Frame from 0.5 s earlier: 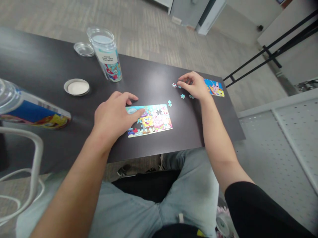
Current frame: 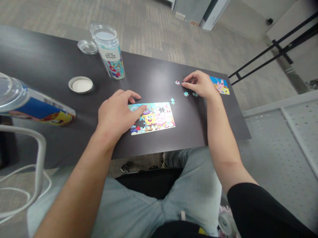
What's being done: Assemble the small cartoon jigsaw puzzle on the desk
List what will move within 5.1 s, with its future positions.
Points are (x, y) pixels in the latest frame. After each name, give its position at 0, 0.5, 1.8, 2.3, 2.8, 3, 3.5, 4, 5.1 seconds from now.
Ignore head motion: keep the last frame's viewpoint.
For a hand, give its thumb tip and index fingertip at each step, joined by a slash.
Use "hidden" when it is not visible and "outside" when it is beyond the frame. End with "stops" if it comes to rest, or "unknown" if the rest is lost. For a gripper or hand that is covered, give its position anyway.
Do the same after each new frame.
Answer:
blue patterned puzzle piece: (183, 84) (182, 86) (147, 112) (147, 106) (145, 106) (146, 102) (147, 103) (137, 114) hidden
left hand: (143, 107)/(140, 101) (144, 108)/(140, 102) (142, 109)/(140, 102) (138, 102)/(139, 98) (141, 106)/(142, 101) (143, 106)/(143, 100) (139, 94)/(137, 98) (141, 99)/(137, 100) (142, 112)/(139, 106)
right hand: (181, 86)/(184, 83) (179, 89)/(185, 82) (157, 110)/(148, 115) (148, 111)/(146, 106) (145, 113)/(149, 105) (146, 111)/(153, 101) (145, 106)/(145, 102) (140, 116)/(143, 112) (143, 101)/(149, 98)

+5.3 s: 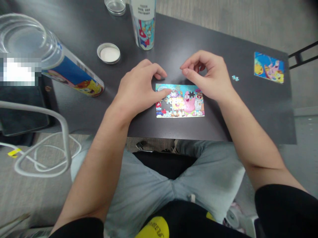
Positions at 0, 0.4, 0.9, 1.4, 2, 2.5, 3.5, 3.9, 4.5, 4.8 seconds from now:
turquoise puzzle piece: hidden (205, 83) (205, 83) (204, 80) (169, 95) (167, 103) hidden hidden hidden hidden
left hand: (169, 94)/(165, 83) (168, 92)/(165, 82) (166, 87)/(163, 78) (164, 79)/(162, 76) (167, 79)/(163, 77) (169, 78)/(164, 78) (170, 82)/(163, 78) (166, 71)/(159, 72) (169, 74)/(159, 75) (166, 74)/(159, 75)
right hand: (176, 74)/(181, 70) (198, 56)/(196, 56) (207, 79)/(212, 72) (198, 86)/(203, 79) (169, 99)/(167, 95) (166, 111)/(170, 103) (180, 76)/(187, 74) (232, 60)/(238, 58) (212, 65)/(215, 61) (207, 66)/(211, 63)

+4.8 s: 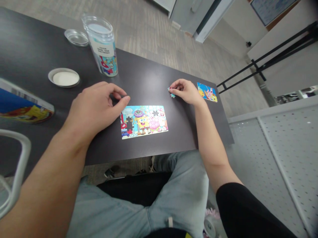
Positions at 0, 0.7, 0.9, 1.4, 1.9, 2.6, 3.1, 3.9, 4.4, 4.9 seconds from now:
red and white puzzle piece: (169, 89) (151, 100) (135, 112) (131, 118) (130, 120) (131, 125) (131, 131) (131, 130) hidden hidden
left hand: (131, 100)/(125, 100) (127, 99)/(126, 99) (126, 96)/(124, 97) (127, 96)/(125, 98) (130, 97)/(127, 99) (131, 108)/(129, 102) (128, 109)/(128, 103) (130, 109)/(128, 102) (131, 105)/(124, 99) (127, 103)/(122, 98)
right hand: (168, 92)/(171, 90) (150, 102)/(150, 89) (134, 117)/(130, 103) (135, 118)/(134, 113) (134, 121)/(131, 117) (134, 130)/(135, 123) (132, 135)/(134, 130) (132, 127)/(136, 123) (173, 89)/(178, 87) (166, 101)/(171, 96)

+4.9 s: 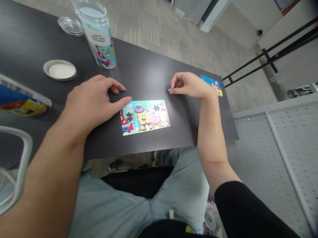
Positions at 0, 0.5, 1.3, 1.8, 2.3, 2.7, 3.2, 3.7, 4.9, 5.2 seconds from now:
turquoise puzzle piece: (169, 90) (143, 105) (157, 106) (157, 107) hidden hidden hidden hidden hidden hidden
light blue puzzle piece: (191, 94) (191, 94) (191, 94) (191, 94) (191, 94) (191, 94) (188, 95) (131, 105) (127, 117) (128, 118)
left hand: (126, 97)/(122, 92) (131, 101)/(126, 94) (131, 100)/(126, 92) (132, 100)/(124, 91) (132, 100)/(124, 91) (131, 99)/(124, 92) (132, 100)/(125, 93) (125, 98)/(126, 94) (128, 99)/(127, 95) (130, 98)/(128, 94)
right hand: (167, 95)/(173, 90) (142, 110)/(143, 100) (155, 112)/(158, 105) (153, 116)/(157, 106) (153, 106)/(160, 98) (188, 82)/(194, 80) (185, 97)/(191, 96) (130, 113)/(131, 103) (129, 120)/(130, 117) (129, 120)/(130, 117)

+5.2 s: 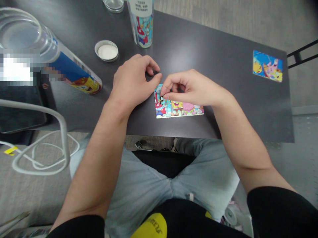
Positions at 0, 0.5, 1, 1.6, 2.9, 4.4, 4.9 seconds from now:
light blue puzzle piece: (162, 99) (170, 95) (170, 97) (168, 102) (163, 100) hidden hidden
left hand: (163, 78)/(160, 74) (165, 78)/(162, 75) (159, 78)/(159, 75) (163, 79)/(159, 77) (157, 77)/(158, 73) (158, 77)/(158, 74) (152, 67)/(152, 69)
right hand: (162, 102)/(162, 98) (170, 101)/(172, 97) (167, 103)/(179, 100) (171, 108)/(169, 102) (163, 105)/(163, 99) (174, 63)/(179, 67) (194, 115)/(187, 99)

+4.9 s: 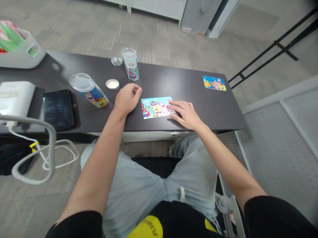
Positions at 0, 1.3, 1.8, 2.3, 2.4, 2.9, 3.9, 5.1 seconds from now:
turquoise cartoon jigsaw puzzle: (158, 107) (222, 100) (223, 101) (226, 100) (223, 102) stops
blue cartoon jigsaw puzzle: (214, 83) (214, 83) (214, 83) (214, 83) (214, 83) (211, 82) (158, 105) (166, 103)
right hand: (169, 116)/(165, 108) (223, 105)/(221, 99) (222, 105)/(224, 97) (226, 101)/(226, 96) (229, 98)/(227, 95) (211, 80)/(207, 83) (177, 100)/(176, 94) (166, 108)/(170, 93)

